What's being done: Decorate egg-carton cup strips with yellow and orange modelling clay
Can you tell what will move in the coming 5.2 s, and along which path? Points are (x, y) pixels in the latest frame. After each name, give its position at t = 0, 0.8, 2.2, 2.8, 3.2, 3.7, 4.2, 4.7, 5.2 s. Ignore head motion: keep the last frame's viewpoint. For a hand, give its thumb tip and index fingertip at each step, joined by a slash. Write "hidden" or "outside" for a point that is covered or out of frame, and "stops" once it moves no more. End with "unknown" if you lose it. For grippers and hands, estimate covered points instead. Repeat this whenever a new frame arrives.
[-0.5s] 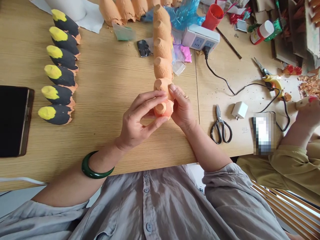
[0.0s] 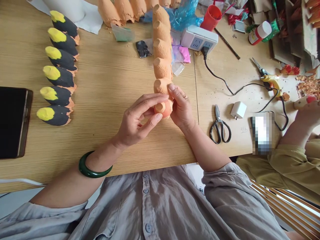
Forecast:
orange egg-carton cup strip: (162, 60) (169, 61) (190, 43) (190, 68) (192, 56) (183, 79) (192, 87) (191, 81) (189, 78)
left hand: (164, 119)/(170, 98) (165, 116)/(164, 103) (159, 110)/(162, 89) (153, 100)/(150, 91) (158, 107)/(148, 82) (153, 104)/(139, 73) (149, 97)/(140, 81) (135, 82)/(140, 86) (147, 86)/(140, 104)
right hand: (166, 79)/(166, 94) (162, 82)/(166, 101) (166, 86)/(169, 101) (154, 98)/(158, 107) (157, 93)/(163, 105) (159, 87)/(163, 104) (154, 94)/(160, 96) (155, 91)/(164, 94) (156, 91)/(163, 93)

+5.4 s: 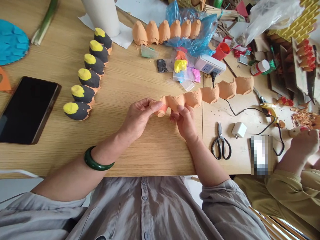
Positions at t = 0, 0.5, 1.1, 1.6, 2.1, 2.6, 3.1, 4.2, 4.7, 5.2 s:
orange egg-carton cup strip: (202, 95) (202, 89) (201, 87) (199, 85) (192, 85) (193, 81) (155, 100) (148, 81) (149, 87) (150, 93)
left hand: (164, 98)/(157, 110) (168, 107)/(163, 112) (165, 107)/(159, 113) (165, 104)/(164, 108) (168, 99)/(168, 110) (173, 113)/(161, 100) (165, 104)/(154, 88) (159, 91)/(151, 80) (162, 94)/(146, 79) (158, 102)/(148, 80)
right hand: (177, 101)/(177, 107) (191, 90)/(180, 106) (183, 98)/(179, 107) (182, 92)/(181, 109) (183, 87)/(188, 110) (186, 99)/(187, 112) (158, 118)/(163, 124) (161, 102)/(167, 107) (162, 102)/(168, 108) (163, 106)/(162, 108)

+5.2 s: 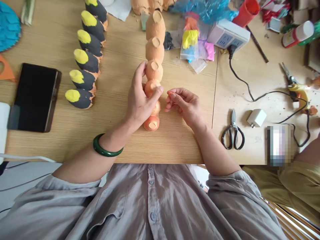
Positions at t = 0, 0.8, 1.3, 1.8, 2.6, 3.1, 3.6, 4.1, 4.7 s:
small piece of orange modelling clay: (170, 94) (175, 93) (174, 94) (175, 94) (176, 92) (175, 91) (176, 92) (175, 93) (172, 95)
left hand: (163, 87)/(151, 61) (161, 84)/(159, 70) (172, 92)/(171, 97) (174, 93)/(170, 99) (172, 94)/(181, 89) (173, 94)/(177, 91) (173, 94)/(177, 95) (173, 96)/(178, 95) (178, 96)/(177, 93)
right hand: (169, 91)/(169, 94) (177, 86)/(174, 94) (177, 85)/(173, 103) (176, 84)/(172, 104) (177, 88)/(171, 99) (178, 87)/(171, 98) (178, 86)/(173, 101) (179, 87)/(174, 102) (176, 87)/(172, 100)

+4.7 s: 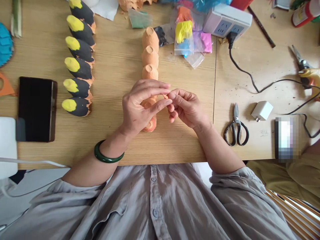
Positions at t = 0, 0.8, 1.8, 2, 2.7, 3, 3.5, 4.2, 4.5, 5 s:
orange egg-carton cup strip: (150, 77) (150, 77) (159, 68) (160, 69) (156, 70) (154, 70) (151, 71) (152, 71) (153, 71) (159, 71)
left hand: (172, 98)/(171, 93) (149, 80)/(152, 73) (164, 93)/(163, 85) (166, 96)/(164, 84) (168, 98)/(162, 87) (168, 97)/(162, 88) (164, 90)/(160, 87) (164, 91)/(161, 88) (165, 92)/(161, 89) (160, 90)/(163, 90)
right hand: (168, 89)/(168, 101) (162, 90)/(165, 100) (174, 96)/(170, 99) (174, 97)/(170, 100) (170, 96)/(170, 103) (169, 96)/(170, 104) (167, 92)/(170, 101) (166, 94)/(171, 100) (165, 96)/(173, 100) (167, 94)/(175, 97)

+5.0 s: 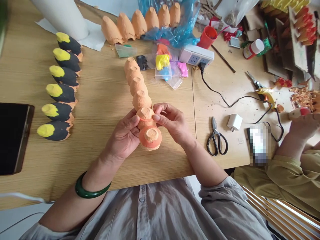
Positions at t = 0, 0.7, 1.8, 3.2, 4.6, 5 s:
orange egg-carton cup strip: (141, 95) (152, 98) (152, 101) (159, 102) (165, 102) (165, 102)
small piece of orange modelling clay: (146, 121) (158, 135) (159, 133) (160, 131) hidden hidden
left hand: (141, 113)/(146, 110) (157, 130)/(157, 115) (157, 133)/(158, 115) (160, 133)/(156, 110) (163, 131)/(159, 121) (162, 128)/(158, 121)
right hand: (146, 118)/(156, 117) (149, 111)/(150, 110) (153, 101)/(155, 113) (149, 105)/(159, 115) (152, 106)/(165, 119) (152, 108)/(166, 123)

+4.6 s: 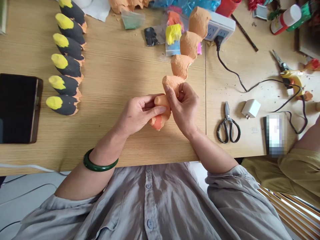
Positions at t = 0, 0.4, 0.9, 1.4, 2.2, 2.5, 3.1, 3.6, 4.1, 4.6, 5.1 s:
left hand: (173, 108)/(169, 101) (172, 103)/(168, 100) (162, 94)/(163, 101) (169, 105)/(167, 92) (163, 93)/(162, 97) (160, 93)/(168, 91) (167, 103)/(166, 91) (163, 94)/(162, 96) (169, 105)/(165, 92) (158, 88)/(165, 93) (161, 96)/(163, 92)
right hand: (163, 79)/(175, 99) (162, 81)/(176, 102) (165, 79)/(174, 101) (166, 79)/(176, 100) (165, 90)/(169, 105) (170, 78)/(175, 97) (166, 81)/(175, 99) (161, 85)/(172, 102) (165, 84)/(172, 101) (166, 79)/(173, 96) (168, 78)/(172, 94)

